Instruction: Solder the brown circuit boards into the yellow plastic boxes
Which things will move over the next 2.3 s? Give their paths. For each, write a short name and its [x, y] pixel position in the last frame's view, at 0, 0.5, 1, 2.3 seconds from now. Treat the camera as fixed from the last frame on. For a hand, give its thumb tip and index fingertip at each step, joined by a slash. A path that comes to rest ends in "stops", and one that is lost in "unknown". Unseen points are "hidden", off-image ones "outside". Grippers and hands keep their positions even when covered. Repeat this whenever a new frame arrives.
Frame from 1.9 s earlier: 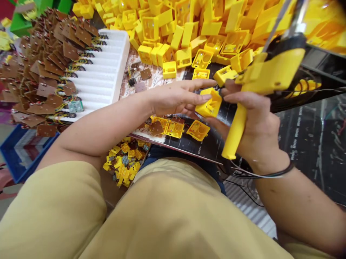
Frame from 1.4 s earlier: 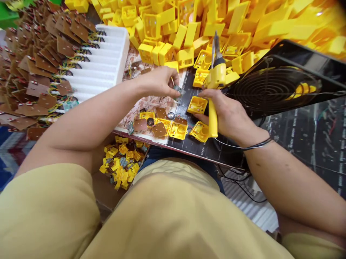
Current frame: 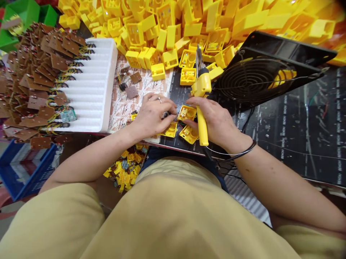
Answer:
yellow soldering gun: [202, 90] [214, 111] [230, 138] hidden

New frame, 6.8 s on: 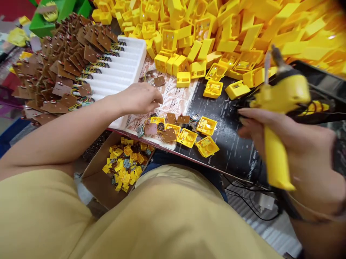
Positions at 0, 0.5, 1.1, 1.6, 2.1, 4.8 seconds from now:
yellow soldering gun: [280, 101] [197, 80] [189, 84] [205, 91] [226, 93] [234, 134]
yellow plastic box: [213, 89] [188, 101] [182, 106] [193, 117] stops
brown circuit board with wired parts: [171, 118] [171, 109] [166, 111] [181, 111] [194, 110] [175, 121]
left hand: [157, 105]/[159, 106] [161, 112]/[159, 112] [166, 114]/[167, 108] [182, 110]/[185, 106] [187, 103]/[190, 104] [186, 118]/[185, 119]
right hand: [236, 119]/[227, 110] [191, 104]/[190, 95] [179, 113]/[177, 99] [182, 122]/[191, 105] [192, 116]/[205, 108] [231, 145]/[244, 146]

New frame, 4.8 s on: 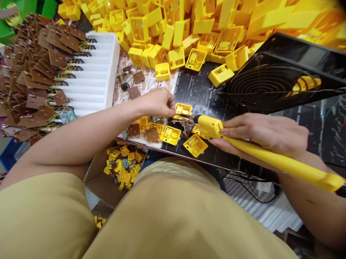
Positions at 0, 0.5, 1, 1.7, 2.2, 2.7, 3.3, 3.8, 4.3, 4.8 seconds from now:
yellow soldering gun: [212, 129] [218, 126] [225, 123] [238, 123] [249, 123] [254, 130] [169, 135] [229, 138] [277, 126] [218, 111]
yellow plastic box: [195, 145] [195, 145] [195, 145] [195, 145] [195, 145] [195, 145] [160, 154] hidden hidden hidden
yellow plastic box: [171, 135] [171, 135] [171, 135] [171, 135] [171, 135] [171, 135] [142, 161] hidden hidden hidden
yellow plastic box: [200, 132] [200, 132] [200, 132] [200, 132] [200, 132] [200, 132] [145, 151] hidden hidden hidden
yellow plastic box: [183, 112] [183, 112] [183, 112] [183, 112] [183, 112] [183, 112] [143, 125] hidden hidden hidden
yellow plastic box: [156, 130] [156, 130] [156, 130] [156, 130] [156, 130] [156, 130] [126, 160] hidden hidden hidden
yellow plastic box: [162, 71] [162, 71] [162, 71] [162, 71] [162, 71] [162, 71] [162, 71] [162, 71] [165, 92] [164, 108]
yellow plastic box: hidden hidden hidden hidden hidden hidden hidden hidden [171, 71] [191, 116]
yellow plastic box: hidden hidden hidden hidden hidden hidden hidden hidden [185, 75] [187, 135]
brown circuit board with wired parts: [187, 128] [187, 128] [187, 128] [187, 128] [187, 128] [187, 128] [145, 143] hidden hidden hidden
brown circuit board with wired parts: [152, 135] [152, 135] [152, 135] [152, 135] [152, 135] [152, 135] [122, 163] hidden hidden hidden
left hand: [170, 115]/[170, 116] [169, 114]/[170, 115] [174, 107]/[175, 108] [176, 106]/[176, 107] [176, 107]/[176, 108] [162, 124]/[165, 94] [131, 166]/[135, 151] [129, 118]/[134, 112] [172, 78]/[168, 63] [197, 127]/[197, 104]

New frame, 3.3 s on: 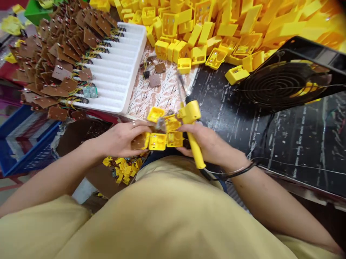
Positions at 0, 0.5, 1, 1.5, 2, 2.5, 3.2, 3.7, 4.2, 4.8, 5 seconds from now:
yellow soldering gun: [190, 117] [262, 107] [296, 111] [240, 97] [234, 108] [276, 119] [233, 115] [232, 114] [233, 113] [236, 114] [237, 114]
yellow plastic box: [184, 65] [184, 65] [183, 84] [183, 97] [184, 114] [183, 93] [186, 97] [199, 96] [198, 100] [169, 115] [171, 116]
yellow plastic box: hidden hidden [193, 64] [209, 105] [204, 99] [206, 124] [187, 114] [193, 116] [205, 119] stops
yellow plastic box: hidden hidden [204, 71] [199, 128] [204, 126] [232, 133] [207, 125] stops
left hand: [146, 147]/[150, 134] [152, 99]/[154, 96] [192, 71]/[189, 59] [214, 115]/[214, 96] [202, 97]/[207, 93] [207, 127]/[216, 108] [184, 118]/[195, 110] [200, 105]/[195, 108] [198, 103]/[202, 96] [159, 115]/[177, 113] [171, 125]/[179, 106]
right hand: [177, 148]/[176, 131] [224, 131]/[228, 118] [250, 127]/[249, 120] [208, 124]/[217, 113] [205, 130]/[214, 118] [231, 144]/[240, 127] [203, 133]/[207, 124] [204, 133]/[209, 122] [205, 133]/[211, 122] [206, 134]/[212, 120] [209, 135]/[214, 118]

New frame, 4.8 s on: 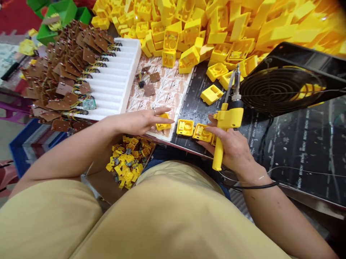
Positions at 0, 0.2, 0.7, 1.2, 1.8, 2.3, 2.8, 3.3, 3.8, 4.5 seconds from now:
yellow soldering gun: [228, 121] [229, 121] [279, 121] [253, 118] [191, 107] [238, 125] [257, 143] [214, 140] [230, 136] [219, 137]
yellow plastic box: [163, 122] [164, 124] [182, 127] stops
yellow plastic box: [203, 133] [202, 133] [214, 129] stops
yellow plastic box: [215, 140] [216, 139] [234, 134] stops
brown circuit board with wired parts: [149, 90] [149, 90] [148, 77] [147, 59] [156, 127] [163, 125] [165, 133] hidden hidden hidden
left hand: [153, 123]/[171, 120] [165, 133]/[172, 113] [153, 94]/[159, 89] [150, 57]/[150, 51] [154, 128]/[160, 123] [164, 128]/[164, 130] [172, 123]/[173, 124] [172, 120]/[173, 121] stops
right hand: [200, 140]/[203, 128] [203, 142]/[205, 126] [229, 133]/[247, 114] [221, 135]/[215, 123] [178, 132]/[174, 120] [208, 144]/[213, 143] [249, 151]/[267, 124] [209, 147]/[222, 151] [224, 149]/[229, 150] [219, 149]/[224, 152]

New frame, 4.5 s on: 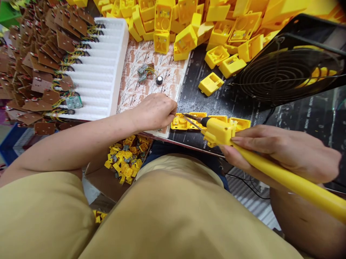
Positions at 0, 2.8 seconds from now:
yellow soldering gun: [221, 134] [247, 124]
right hand: [220, 147]/[226, 150] [231, 152]/[251, 119]

